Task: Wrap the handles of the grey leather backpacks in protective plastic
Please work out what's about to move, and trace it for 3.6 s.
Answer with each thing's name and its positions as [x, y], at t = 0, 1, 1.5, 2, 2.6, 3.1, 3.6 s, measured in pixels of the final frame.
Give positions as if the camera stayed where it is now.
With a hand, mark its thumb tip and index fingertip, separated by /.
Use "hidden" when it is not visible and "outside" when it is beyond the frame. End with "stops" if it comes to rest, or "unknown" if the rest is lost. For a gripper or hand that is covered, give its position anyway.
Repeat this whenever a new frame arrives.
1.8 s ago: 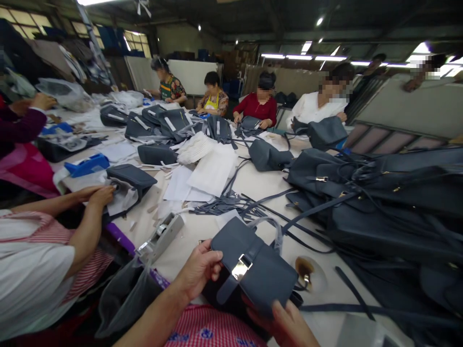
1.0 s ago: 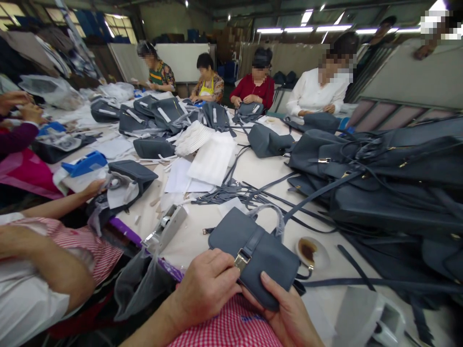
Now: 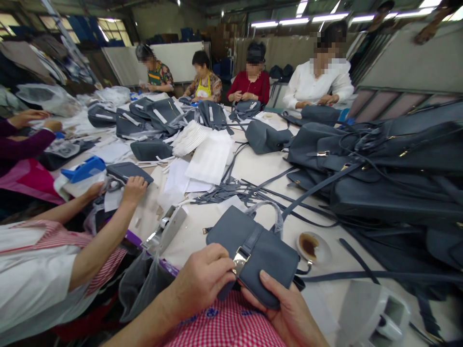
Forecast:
grey leather backpack: [253, 254] [252, 257] [254, 255] [252, 255] [252, 256] [251, 257] [257, 266]
left hand: [232, 269]/[234, 275] [227, 259]/[229, 271] [219, 253]/[221, 264] [241, 275]/[229, 271] [205, 261]/[203, 272] [197, 278]/[209, 261] [226, 236]/[235, 237]
right hand: [259, 269]/[258, 258] [258, 272]/[256, 271] [256, 271]/[255, 263] [259, 275]/[252, 258] [260, 268]/[261, 255] [258, 268]/[263, 256] [310, 256]/[278, 259]

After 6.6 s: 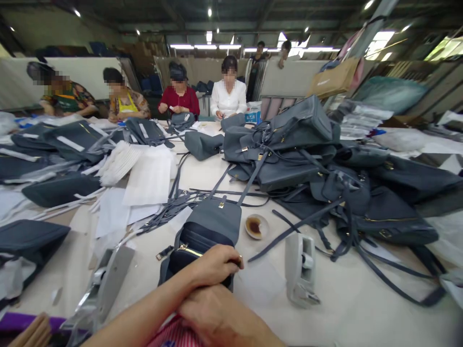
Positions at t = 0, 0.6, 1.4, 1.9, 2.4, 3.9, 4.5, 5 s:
grey leather backpack: [206, 241] [202, 251] stops
left hand: [235, 272]/[244, 274] [239, 274]/[245, 286] [237, 276]/[243, 282] [237, 276]/[242, 282] [236, 276]/[240, 281] [237, 275]/[240, 280] [235, 269]/[240, 275] [146, 247]/[146, 236]
right hand: [180, 323]/[176, 322] [241, 266]/[238, 265] [248, 277]/[246, 275] [248, 273]/[247, 280] [252, 278]/[247, 281] [257, 291]/[259, 302] [244, 253]/[241, 257] [226, 237]/[224, 229]

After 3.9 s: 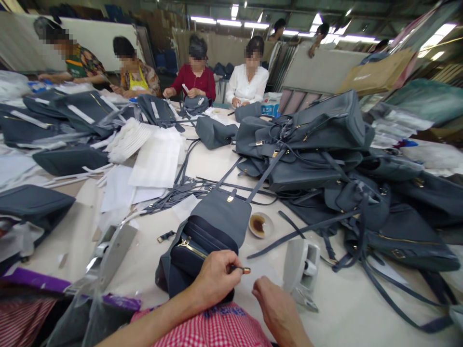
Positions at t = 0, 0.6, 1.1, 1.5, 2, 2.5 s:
grey leather backpack: [205, 244] [204, 243] [206, 243] [194, 267] [186, 255] [185, 260]
left hand: [238, 271]/[241, 277] [238, 266]/[242, 272] [148, 232]/[149, 221] [129, 228]/[142, 223] [197, 211]/[200, 199] [192, 216]/[188, 218]
right hand: [255, 288]/[256, 298] [247, 250]/[243, 253] [231, 232]/[229, 223] [227, 246]/[222, 250] [223, 233]/[213, 231] [262, 288]/[256, 279]

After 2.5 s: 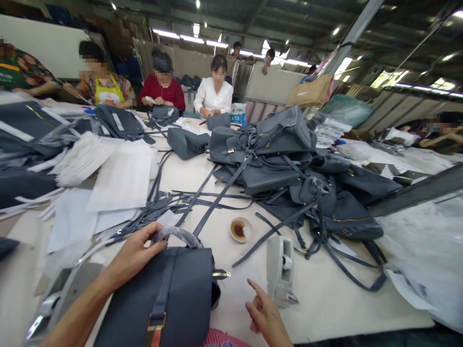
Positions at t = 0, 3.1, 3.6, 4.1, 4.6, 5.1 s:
grey leather backpack: [163, 294] [159, 293] [146, 311] [149, 311] [158, 307] [164, 301]
left hand: [169, 240]/[164, 242] [162, 240]/[163, 252] [162, 244]/[170, 245] [162, 305]/[178, 284] [148, 298]/[148, 288] [159, 310]/[155, 305]

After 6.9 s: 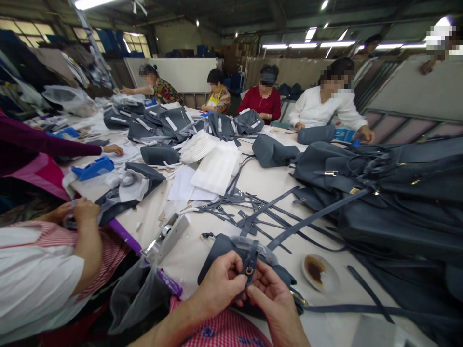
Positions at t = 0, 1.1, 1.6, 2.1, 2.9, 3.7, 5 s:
grey leather backpack: [245, 275] [254, 282] [251, 277] [253, 279] [247, 270] [252, 268] [254, 265]
translucent protective plastic sheet: hidden hidden [318, 335] [318, 335] [318, 335] [318, 335] [272, 297]
left hand: [250, 281]/[241, 274] [249, 271]/[249, 283] [258, 271]/[252, 279] [252, 260]/[250, 266] [257, 277]/[251, 287] [255, 261]/[249, 273] [266, 273]/[266, 286]
right hand: [247, 283]/[250, 261] [247, 287]/[249, 288] [255, 287]/[252, 293] [237, 313]/[230, 303] [261, 316]/[252, 318] [322, 290]/[321, 284] [284, 313]/[268, 300]

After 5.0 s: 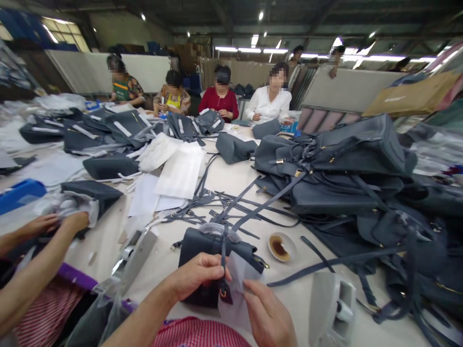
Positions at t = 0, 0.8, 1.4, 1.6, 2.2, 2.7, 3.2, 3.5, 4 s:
grey leather backpack: [217, 267] [209, 276] [213, 278] [214, 277] [215, 278] [209, 283] [207, 284] [207, 283] [209, 279]
translucent protective plastic sheet: [239, 291] [222, 282] [213, 289] [212, 283] [211, 285] [203, 290] [202, 287] [202, 295] [209, 302]
left hand: [227, 272]/[230, 284] [212, 270]/[212, 280] [200, 273]/[209, 269] [198, 275]/[207, 263] [202, 275]/[199, 268] [200, 287]/[200, 272] [195, 286]/[192, 284] [186, 269]/[195, 286] [212, 280]/[215, 281]
right hand: [251, 302]/[237, 295] [230, 268]/[223, 270] [225, 270]/[215, 268] [221, 272]/[213, 268] [221, 274]/[215, 274] [210, 254]/[211, 261] [210, 256]/[213, 260] stops

